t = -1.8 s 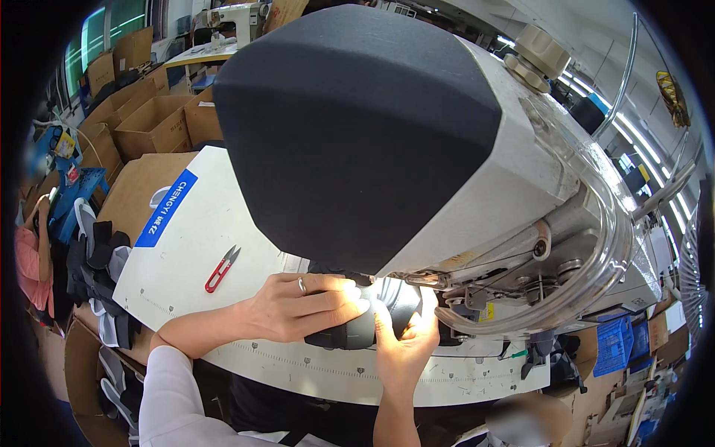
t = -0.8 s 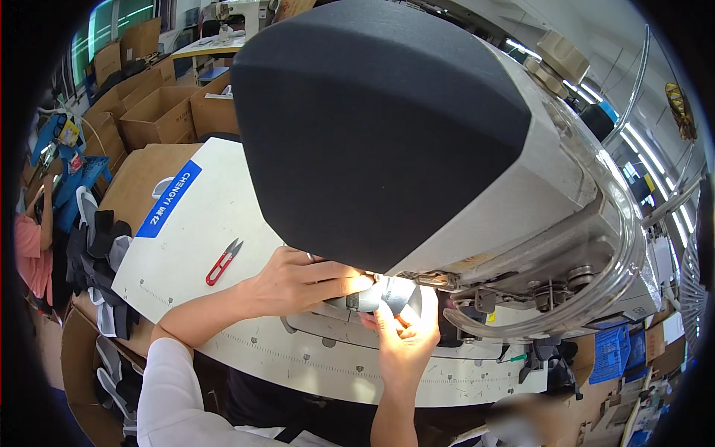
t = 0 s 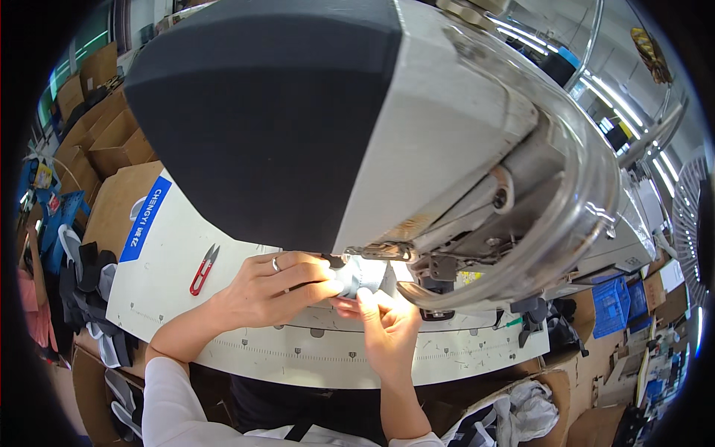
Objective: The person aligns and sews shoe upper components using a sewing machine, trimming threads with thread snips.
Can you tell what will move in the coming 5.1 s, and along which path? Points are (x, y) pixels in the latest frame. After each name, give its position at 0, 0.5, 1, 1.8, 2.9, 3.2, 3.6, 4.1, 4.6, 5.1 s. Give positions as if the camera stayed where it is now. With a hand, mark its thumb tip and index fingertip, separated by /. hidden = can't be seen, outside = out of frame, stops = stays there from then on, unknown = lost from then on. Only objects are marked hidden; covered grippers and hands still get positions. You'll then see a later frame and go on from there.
black and white shoe upper: (360, 276) (350, 270) (350, 266) (343, 264) (305, 255) (312, 260) (299, 263) (264, 318) (270, 349) (291, 361)
left hand: (314, 293)/(332, 286) (325, 284)/(335, 278) (331, 283)/(334, 278) (312, 280)/(326, 274) (290, 264)/(297, 241) (297, 256)/(308, 237) (297, 292)/(302, 240) (257, 325)/(243, 299) (232, 357)/(232, 337) (264, 371)/(250, 355)
right hand: (360, 298)/(366, 283) (366, 295)/(365, 288) (374, 287)/(374, 277) (365, 285)/(369, 277) (434, 316)/(438, 296) (415, 320)/(430, 302) (280, 312)/(306, 274) (311, 327)/(326, 309) (323, 319)/(319, 312) (320, 326)/(320, 311)

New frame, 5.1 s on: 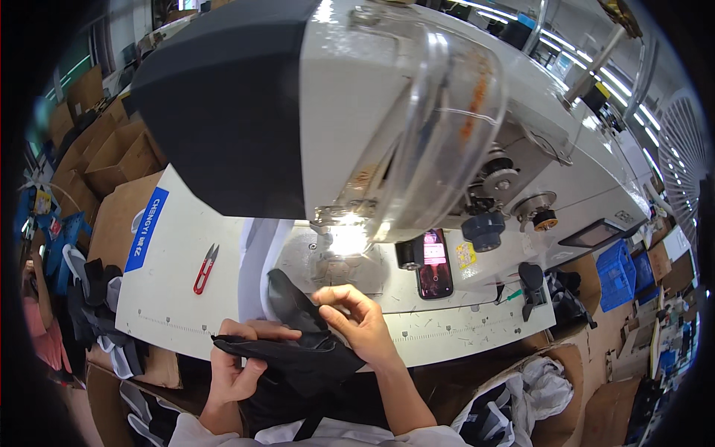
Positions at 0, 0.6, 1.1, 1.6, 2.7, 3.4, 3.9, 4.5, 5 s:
black and white shoe upper: (293, 346) (303, 329) (311, 318) (309, 315) (310, 312) (317, 298) (317, 299) (307, 293) (325, 287)
left hand: (265, 355)/(252, 342) (280, 310)/(283, 287) (312, 276)/(309, 263) (311, 270)/(311, 268) (309, 263)/(309, 258) (315, 402)/(361, 355) (286, 373)/(333, 344) (292, 360)/(315, 341) (297, 339)/(325, 315)
right hand: (319, 311)/(318, 297) (350, 278)/(357, 274) (368, 276)/(365, 268) (369, 273)/(360, 261) (369, 274)/(365, 266) (370, 297)/(365, 282) (371, 291)/(363, 281) (377, 297)/(359, 278) (382, 272)/(379, 259)

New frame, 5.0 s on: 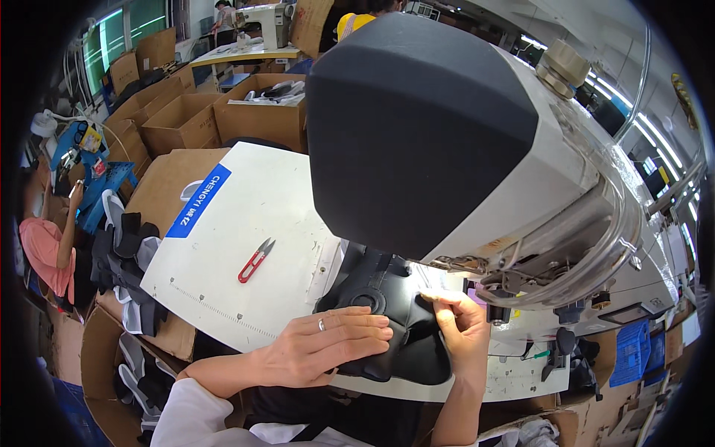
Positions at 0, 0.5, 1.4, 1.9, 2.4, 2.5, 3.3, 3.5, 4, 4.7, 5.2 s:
black and white shoe upper: (382, 311) (394, 307) (399, 307) (409, 315) (412, 307) (416, 304) (417, 301) (397, 310) (353, 334) (394, 276) (374, 278)
left hand: (346, 354)/(384, 338) (336, 348)/(387, 334) (356, 341)/(393, 331) (356, 322)/(395, 313) (360, 312)/(394, 305) (366, 311)/(397, 304) (377, 294)/(405, 284) (369, 285)/(376, 266) (337, 297)/(331, 289) (376, 268)/(383, 265) (370, 304)/(374, 307)
right hand: (435, 307)/(435, 294) (430, 325)/(415, 318) (432, 322)/(420, 312) (435, 304)/(441, 290) (442, 285)/(440, 283) (445, 286)/(446, 286) (443, 290)/(450, 284) (426, 295)/(439, 289) (384, 346)/(384, 287) (444, 263)/(445, 259) (424, 274)/(428, 268)

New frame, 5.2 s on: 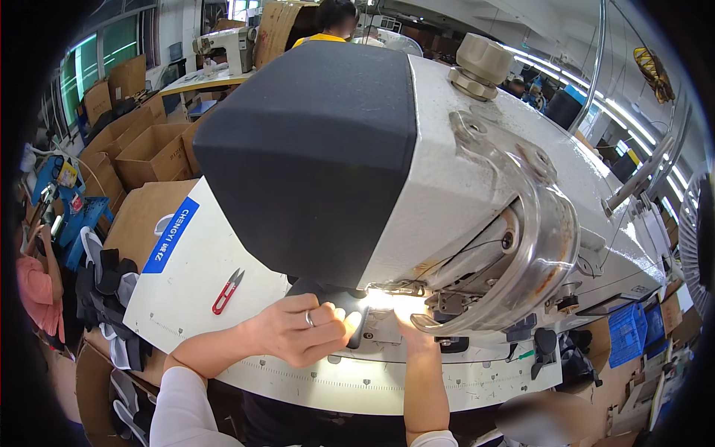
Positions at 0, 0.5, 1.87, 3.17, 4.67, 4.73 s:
black and white shoe upper: (341, 302) (343, 301) (303, 271) (343, 365) (342, 374) (347, 373)
left hand: (335, 329)/(338, 331) (331, 326)/(330, 331) (287, 243)/(294, 222) (340, 340)/(327, 309) (342, 357)/(330, 327) (343, 357)/(331, 327)
right hand: (393, 292)/(397, 285) (396, 295)/(400, 286) (431, 298)/(428, 298) (351, 340)/(356, 337) (359, 349)/(376, 345) (362, 348)/(377, 345)

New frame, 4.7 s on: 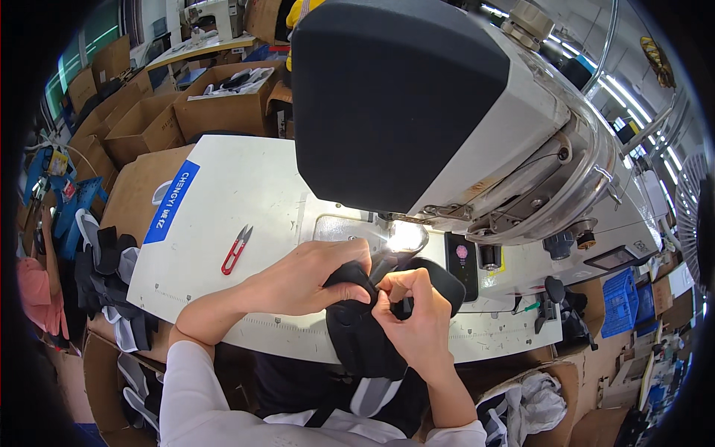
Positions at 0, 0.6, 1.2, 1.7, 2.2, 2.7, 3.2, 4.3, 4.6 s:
black and white shoe upper: (371, 322) (374, 326) (374, 340) (365, 305) (352, 302) (345, 302) (347, 295) (363, 312) (350, 316)
red thread snips: (237, 250) (237, 250) (237, 250) (237, 250) (237, 250) (237, 250) (237, 250) (238, 234) (247, 279)
left hand: (369, 304)/(355, 274) (372, 307)/(362, 276) (372, 287)/(365, 268) (364, 208)/(371, 203) (355, 207)/(362, 202) (361, 221)/(367, 183) (358, 211)/(363, 172) (256, 245)/(252, 228) (244, 283)/(247, 268)
right hand: (383, 295)/(400, 291) (384, 304)/(400, 287) (396, 304)/(408, 292) (387, 271)/(409, 258) (381, 271)/(400, 267) (380, 267)/(406, 272) (380, 262)/(406, 267) (340, 340)/(331, 333) (335, 349)/(325, 337)

